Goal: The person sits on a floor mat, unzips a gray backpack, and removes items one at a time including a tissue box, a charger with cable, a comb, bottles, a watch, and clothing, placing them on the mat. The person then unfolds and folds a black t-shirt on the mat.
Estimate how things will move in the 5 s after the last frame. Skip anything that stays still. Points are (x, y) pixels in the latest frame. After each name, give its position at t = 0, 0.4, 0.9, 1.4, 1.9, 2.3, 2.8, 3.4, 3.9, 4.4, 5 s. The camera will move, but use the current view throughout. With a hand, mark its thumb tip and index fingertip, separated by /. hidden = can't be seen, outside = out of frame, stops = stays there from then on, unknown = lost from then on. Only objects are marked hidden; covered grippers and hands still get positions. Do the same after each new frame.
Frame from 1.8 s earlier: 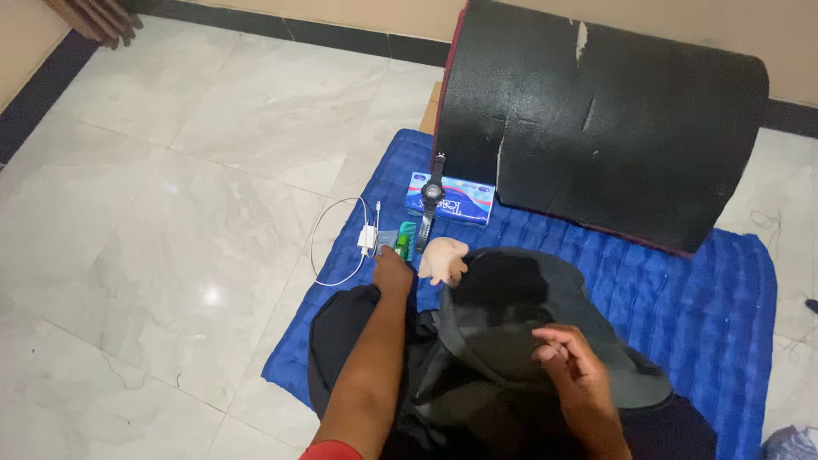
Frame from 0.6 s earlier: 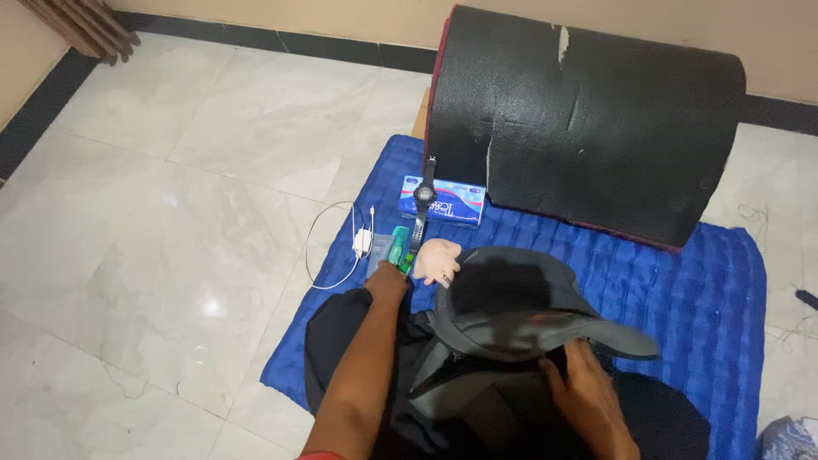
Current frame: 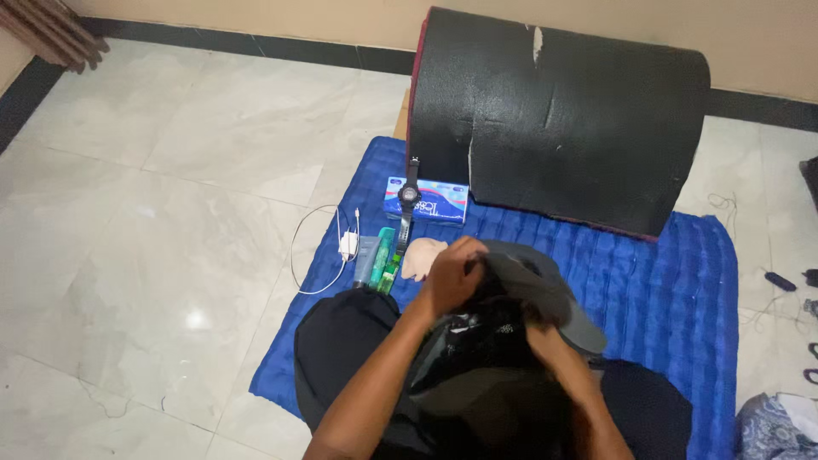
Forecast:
gray backpack: (505, 339) (505, 334) (519, 318) (525, 323) (524, 331) (522, 330) (522, 332) (526, 339) (516, 347) (516, 347) (523, 343)
left hand: (482, 266)/(484, 253) (485, 254)/(487, 244) (499, 285)/(501, 273) (508, 297)/(509, 286) (506, 300)/(506, 289) (501, 291)/(502, 278) (512, 294)/(513, 280) (517, 309)/(516, 300) (492, 325)/(493, 300) (396, 259)/(388, 262) (397, 261)/(381, 260)
right hand: (518, 302)/(525, 282) (486, 286)/(489, 266) (507, 290)/(508, 276) (498, 289)/(499, 276) (521, 328)/(521, 311) (545, 351)/(545, 331) (521, 298)/(525, 283) (502, 346)/(499, 331) (494, 291)/(489, 283) (484, 307)/(478, 299) (497, 353)/(496, 359)

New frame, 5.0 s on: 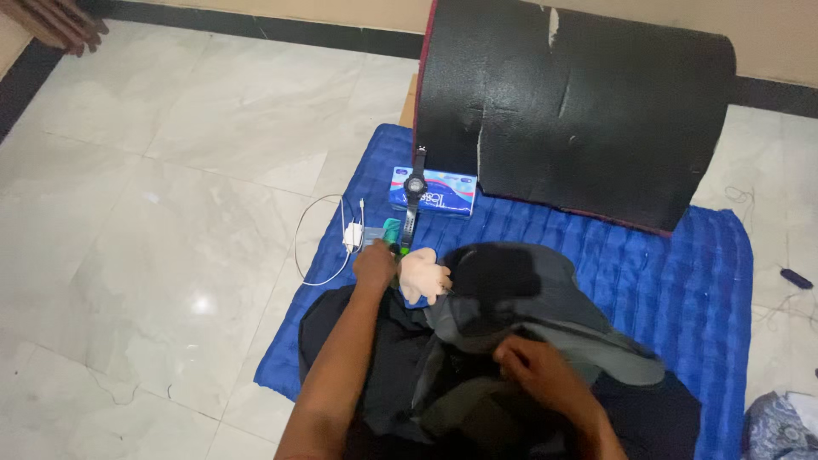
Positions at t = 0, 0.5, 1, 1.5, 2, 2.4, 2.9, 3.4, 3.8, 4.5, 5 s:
gray backpack: (530, 342) (535, 361) (532, 367) (530, 366) (525, 393) (525, 393) (525, 393) (525, 391) (528, 392) (527, 373) (518, 365)
black and white patterned garment: (546, 336) (546, 336) (517, 339) (499, 370) (558, 333) (437, 308) (406, 313) (409, 311) (404, 299) stops
black t-shirt with red lettering: hidden hidden hidden (533, 336) (533, 336) (533, 336) (533, 336) (533, 336) (533, 336) (472, 333) (471, 333)
left hand: (400, 253)/(384, 252) (492, 296)/(488, 282) (485, 285)/(477, 272) (490, 295)/(484, 273) (514, 370)/(521, 314) (421, 305)/(431, 287) (408, 295)/(376, 270) (426, 307)/(422, 284) (491, 336)/(489, 290) (495, 289)/(499, 274) (482, 273)/(487, 264)
right hand: (503, 350)/(502, 356) (508, 409)/(496, 367) (529, 365)/(536, 324) (532, 396)/(523, 367) (639, 321)/(610, 289) (596, 324)/(579, 283) (559, 340)/(548, 316) (566, 352)/(565, 309) (586, 307)/(582, 296) (477, 316)/(478, 311) (481, 341)/(484, 333)

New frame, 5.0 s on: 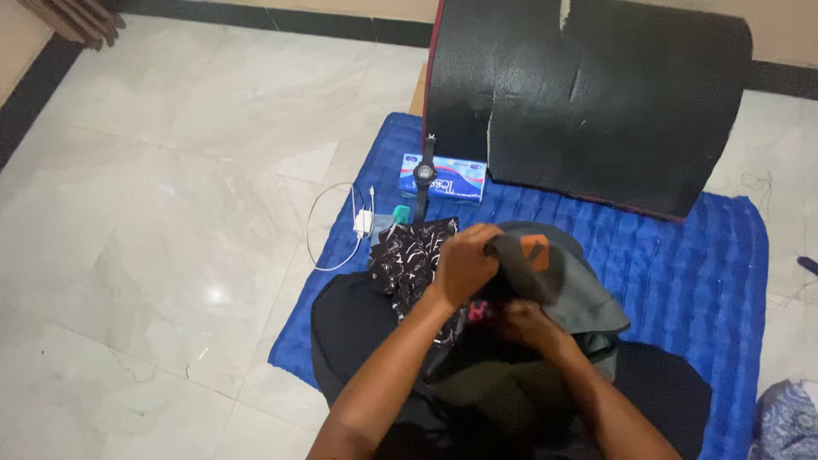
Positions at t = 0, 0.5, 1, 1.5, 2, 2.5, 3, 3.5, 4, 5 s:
gray backpack: (530, 330) (543, 325) (557, 365) (542, 337) (580, 332) (700, 300) (810, 221) (744, 299) stops
pink and cream plush bear: hidden hidden hidden hidden (483, 239) (558, 200) (718, 124) (663, 273) stops
black and white patterned garment: (412, 268) (412, 268) (412, 268) (412, 268) (412, 268) (412, 268) (412, 268) (412, 268) (412, 268) (444, 261)
black t-shirt with red lettering: (483, 312) (552, 370) (555, 293) (400, 289) (416, 302) (467, 330) (477, 329) (498, 300) (511, 301) (497, 286)
left hand: (495, 246)/(500, 237) (522, 276)/(518, 246) (517, 340)/(499, 247) (389, 283)/(376, 254) (408, 298)/(389, 267) (464, 333)/(453, 288) (473, 331)/(462, 297) (484, 297)/(479, 273) (480, 279)/(473, 274) (483, 284)/(433, 264)
right hand: (493, 320)/(495, 312) (579, 347)/(567, 327) (589, 279)/(579, 247) (558, 306)/(566, 258) (609, 227)/(610, 212) (744, 258)/(747, 246) (735, 310)/(742, 302) (753, 340)/(772, 325) (526, 296)/(533, 271) (625, 290)/(644, 259)

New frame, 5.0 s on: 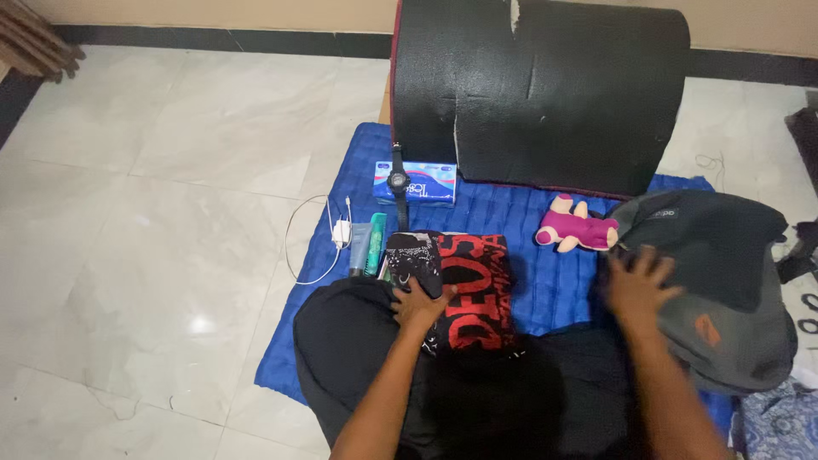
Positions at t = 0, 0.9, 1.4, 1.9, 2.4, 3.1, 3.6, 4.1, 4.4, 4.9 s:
gray backpack: (703, 284) (733, 285) stops
pink and cream plush bear: (576, 227) (576, 227) (576, 227) (576, 227) (576, 227) (576, 227) (576, 227) (647, 271) (661, 218) (661, 218)
black and white patterned garment: (414, 271) (427, 286) (432, 286) (370, 335) (223, 386) (253, 403) (251, 376) stops
black t-shirt with red lettering: (473, 291) (492, 281) (492, 277) (550, 279) (510, 280) (501, 280) (494, 303) (492, 291) (486, 287) (488, 276)
left hand: (458, 291)/(409, 276) (448, 284)/(428, 264) (449, 296)/(439, 271) (340, 324)/(333, 308) (196, 396)/(173, 380) (254, 392)/(210, 381) (478, 303)/(480, 291) (481, 277)/(463, 261) (481, 283)/(469, 275) (472, 260)/(463, 251)
right hand: (596, 285)/(611, 253) (491, 294)/(503, 281) (508, 280)/(504, 277) (561, 283)/(544, 274) (510, 280)/(505, 269) (520, 282)/(507, 280) (520, 303)/(499, 296) (585, 286)/(599, 265) (601, 261)/(619, 231) (586, 259)/(601, 250)

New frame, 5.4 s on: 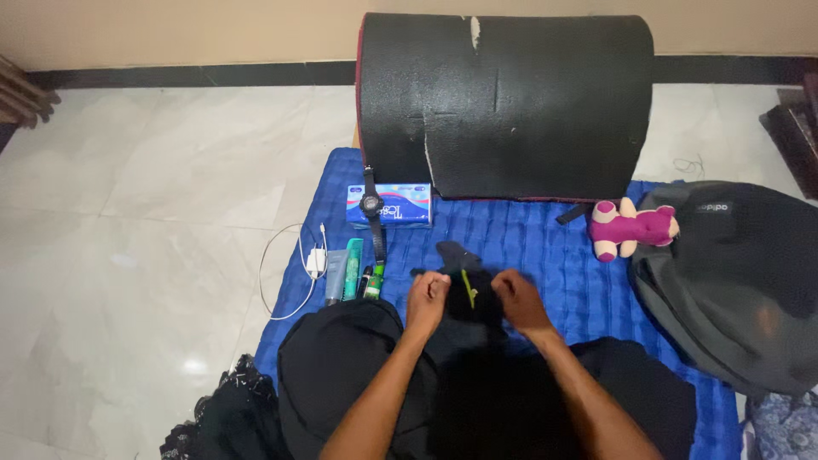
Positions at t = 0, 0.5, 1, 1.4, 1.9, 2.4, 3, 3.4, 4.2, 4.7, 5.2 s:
black t-shirt with red lettering: (467, 294) (484, 294) (475, 288) (470, 297) (495, 286) (498, 290) (489, 291) (465, 293) (469, 286) stops
left hand: (449, 281)/(442, 284) (438, 297)/(434, 288) (395, 268)/(399, 267) (445, 306)/(440, 272) (406, 276)/(408, 267) (436, 286)/(420, 264) (430, 291)/(433, 278) (397, 278)/(413, 274) (399, 273)/(408, 283) (403, 267)/(405, 288) (414, 276)/(418, 278)
right hand: (497, 282)/(497, 284) (544, 262)/(538, 262) (554, 273)/(551, 254) (500, 306)/(487, 292) (599, 259)/(601, 245) (568, 274)/(559, 255) (547, 266)/(550, 252) (528, 278)/(530, 269) (487, 302)/(487, 294) (487, 334)/(493, 327) (529, 276)/(539, 261)

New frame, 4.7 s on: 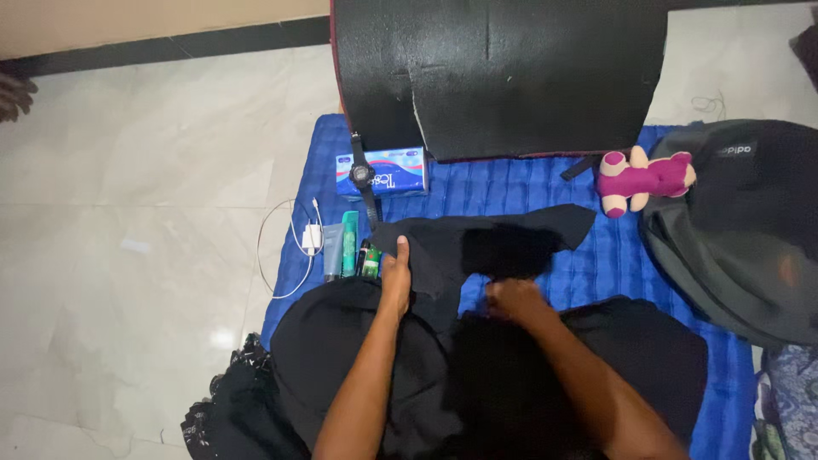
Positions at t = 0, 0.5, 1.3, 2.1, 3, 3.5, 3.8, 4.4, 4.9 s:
black t-shirt with red lettering: (470, 253) (473, 255) (491, 263) (509, 156) (501, 267) stops
left hand: (402, 239)/(406, 261) (412, 248)/(418, 249) (408, 215)/(418, 205) (373, 230)/(376, 212) (399, 327)/(407, 321) (392, 305)/(402, 300) (418, 331)/(421, 320) (424, 328)/(419, 317) (427, 340)/(422, 330)
right hand: (493, 303)/(499, 296) (533, 242)/(542, 226) (575, 278)/(564, 251) (704, 200)/(703, 171) (584, 308)/(570, 299) (590, 306)/(576, 298) (551, 307)/(541, 303) (569, 292)/(588, 264) (580, 282)/(603, 281)

